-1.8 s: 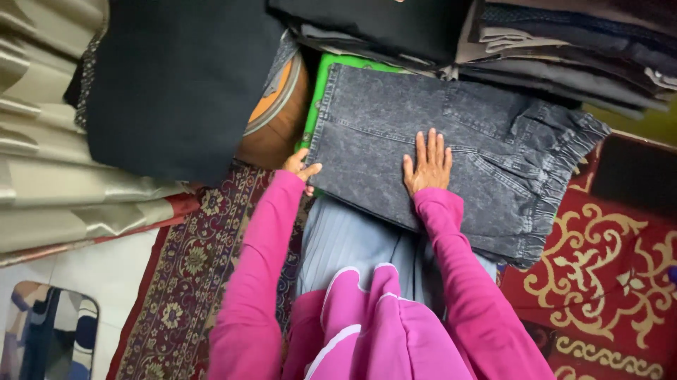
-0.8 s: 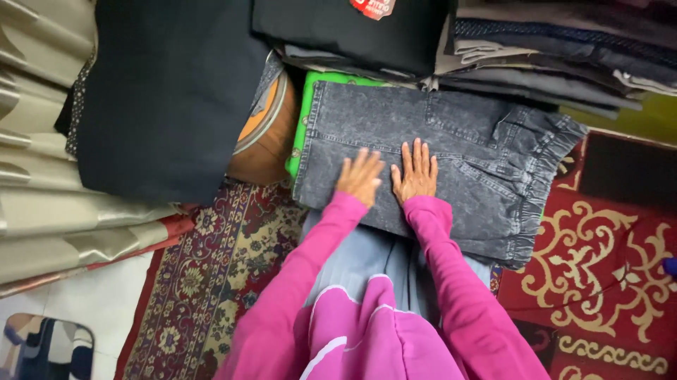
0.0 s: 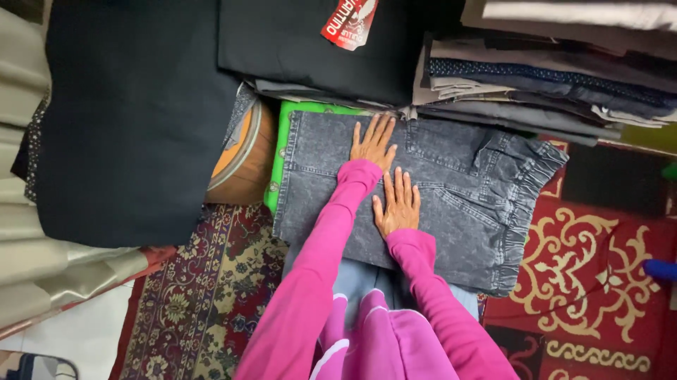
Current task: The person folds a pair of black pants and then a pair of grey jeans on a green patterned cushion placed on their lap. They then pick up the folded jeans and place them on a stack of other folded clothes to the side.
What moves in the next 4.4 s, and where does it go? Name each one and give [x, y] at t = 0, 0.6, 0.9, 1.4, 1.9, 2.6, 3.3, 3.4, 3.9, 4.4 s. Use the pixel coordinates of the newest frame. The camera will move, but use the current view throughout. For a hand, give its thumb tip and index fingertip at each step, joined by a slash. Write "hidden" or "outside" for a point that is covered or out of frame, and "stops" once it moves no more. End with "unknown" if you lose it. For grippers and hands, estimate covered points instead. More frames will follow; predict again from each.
grey acid-wash denim shorts: [413, 192] [412, 193] [406, 191] [409, 194] [407, 193] [419, 190] [445, 205] stops
left hand: [394, 147]/[393, 119] [313, 129]/[305, 117] [305, 140]/[294, 128] [296, 207]/[286, 187] [295, 203]/[277, 186] [301, 202]/[290, 185] [370, 218]/[370, 188] [380, 216]/[390, 200] [396, 202]/[392, 175] [399, 204]/[392, 177]
right hand: [373, 198]/[386, 173] [374, 197]/[387, 173] [373, 195]/[386, 171] [365, 190]/[379, 166] [322, 203]/[329, 174] [358, 158]/[370, 142] [410, 212]/[388, 194] [436, 213]/[414, 199] [411, 232]/[426, 212] [412, 231]/[413, 216]

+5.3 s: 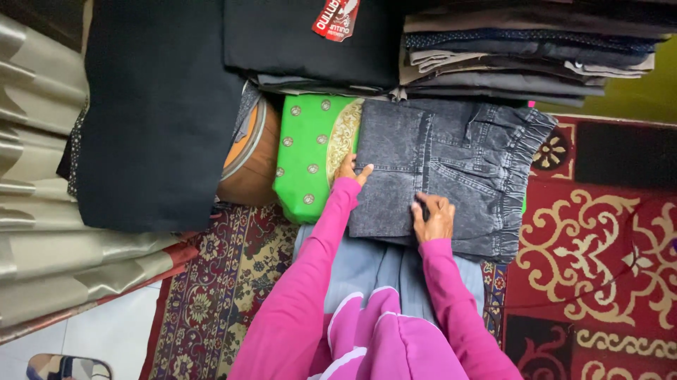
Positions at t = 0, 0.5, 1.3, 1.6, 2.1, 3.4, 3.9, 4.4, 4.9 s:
grey acid-wash denim shorts: [444, 177] [437, 175] [448, 177] [476, 172] [482, 181] [439, 176] [412, 172] [426, 179] [400, 169]
left hand: [373, 168]/[357, 156] [365, 165]/[349, 156] [406, 170]/[381, 143] [482, 189]/[473, 158] [452, 180]/[462, 166] [421, 190]/[397, 181] [354, 144]/[322, 141] [370, 141]/[350, 127] [336, 194]/[316, 193]
right hand: [413, 207]/[416, 195] [416, 136]/[431, 117] [415, 212]/[421, 188] [448, 212]/[456, 199] [484, 215]/[494, 202] [481, 197]/[483, 183] [468, 223]/[505, 212] [473, 213]/[504, 209] [479, 175]/[492, 172]

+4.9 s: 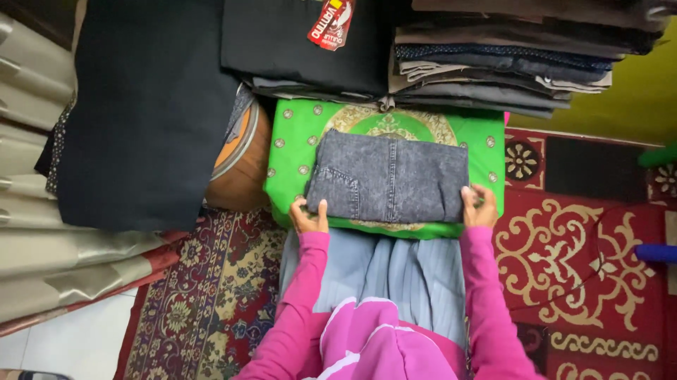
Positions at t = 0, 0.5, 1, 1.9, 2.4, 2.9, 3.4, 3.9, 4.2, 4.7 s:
grey acid-wash denim shorts: [389, 179] [396, 179] [394, 180] [393, 181] [390, 176] [391, 177] [382, 131] [413, 178] [430, 190] [452, 178]
left hand: [327, 201]/[307, 200] [327, 196]/[318, 199] [345, 178]/[343, 155] [376, 164]/[368, 143] [404, 210]/[410, 180] [418, 225]/[417, 180] [372, 146]/[342, 150] [383, 130]/[417, 149] [386, 132]/[418, 151] [366, 140]/[396, 133]
right hand: [462, 188]/[473, 185] [472, 193]/[474, 199] [475, 176]/[479, 183] [421, 165]/[436, 144] [447, 199]/[475, 187] [445, 190]/[454, 188] [435, 176]/[445, 167] [451, 237]/[448, 218] [513, 251]/[463, 223] [581, 267]/[535, 200]

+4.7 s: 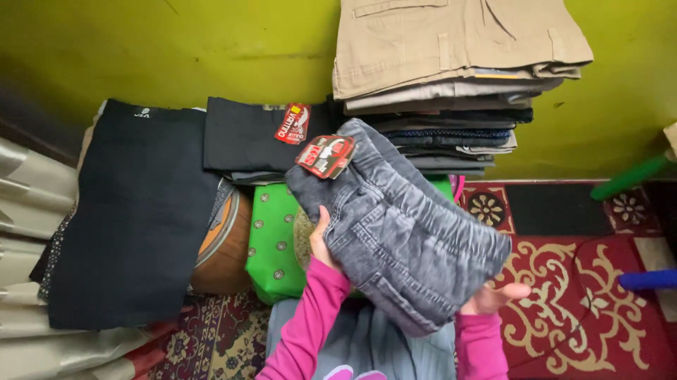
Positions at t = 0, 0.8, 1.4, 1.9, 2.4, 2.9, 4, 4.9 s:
grey acid-wash denim shorts: [400, 230] [355, 227] [373, 234] [378, 240] [390, 229] [427, 76] outside [464, 6]
left hand: [323, 209]/[348, 201] [233, 248]/[255, 231] [288, 244]/[296, 238] [314, 236]/[316, 230] [324, 220]/[324, 213] [302, 83]/[300, 37] outside outside
right hand: [525, 292]/[473, 238] [429, 231]/[428, 213] [423, 226]/[425, 213] [418, 240]/[433, 216] [427, 235]/[444, 197] [514, 108]/[536, 33] outside outside

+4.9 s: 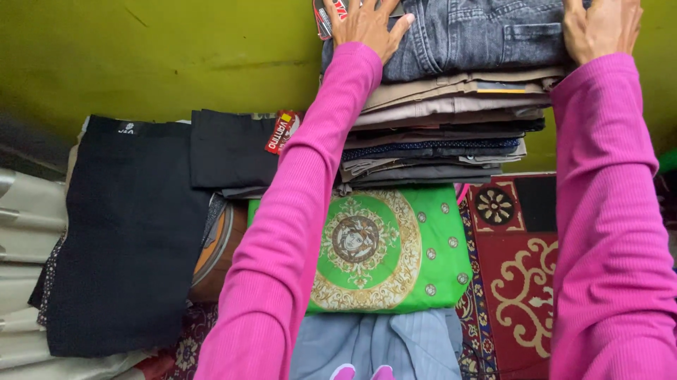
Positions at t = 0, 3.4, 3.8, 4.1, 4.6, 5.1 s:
grey acid-wash denim shorts: [465, 34] [414, 54] [414, 54] [467, 49] [453, 38] [340, 95]
left hand: [410, 14]/outside [293, 197]/[292, 191] [338, 129]/[354, 122] [342, 86]/[336, 90] [392, 62]/[386, 80] [186, 116]/[203, 108]
right hand: outside/[580, 4] [508, 120]/[522, 124] [574, 101]/[618, 63] [601, 70]/[635, 36] unknown

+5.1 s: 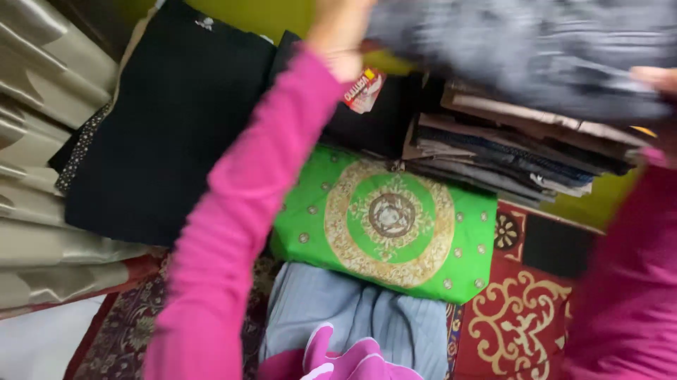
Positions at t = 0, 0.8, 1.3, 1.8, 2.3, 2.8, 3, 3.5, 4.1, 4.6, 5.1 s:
grey acid-wash denim shorts: [534, 47] [343, 94] [339, 87] [363, 87] [363, 87] [363, 87] [363, 87] [363, 87] hidden hidden hidden
folded khaki shorts: [550, 118] [550, 118] [550, 118] [624, 66] [675, 53] [672, 45] outside [651, 68] [349, 100] [351, 85] [368, 83]
folded off-white cargo shorts: [540, 127] [540, 127] [540, 127] [540, 127] [540, 127] [540, 127] [540, 127] [540, 127] [540, 127] [540, 127] [620, 63]
left hand: outside [295, 90]/[270, 88] [315, 99]/[310, 77] [513, 124]/[523, 113] [585, 103]/[567, 87] [646, 28]/[615, 58] outside/[639, 41] [525, 6]/[524, 9] [316, 116]/[297, 112] [330, 117]/[303, 111] [569, 108]/[554, 100]
right hand: [622, 85]/[601, 78] [387, 123]/[389, 105] [400, 142]/[396, 123] [617, 104]/[633, 84] outside [667, 109]/[645, 96] outside outside [413, 129]/[411, 114] [529, 123]/[542, 91] [586, 93]/[604, 64]

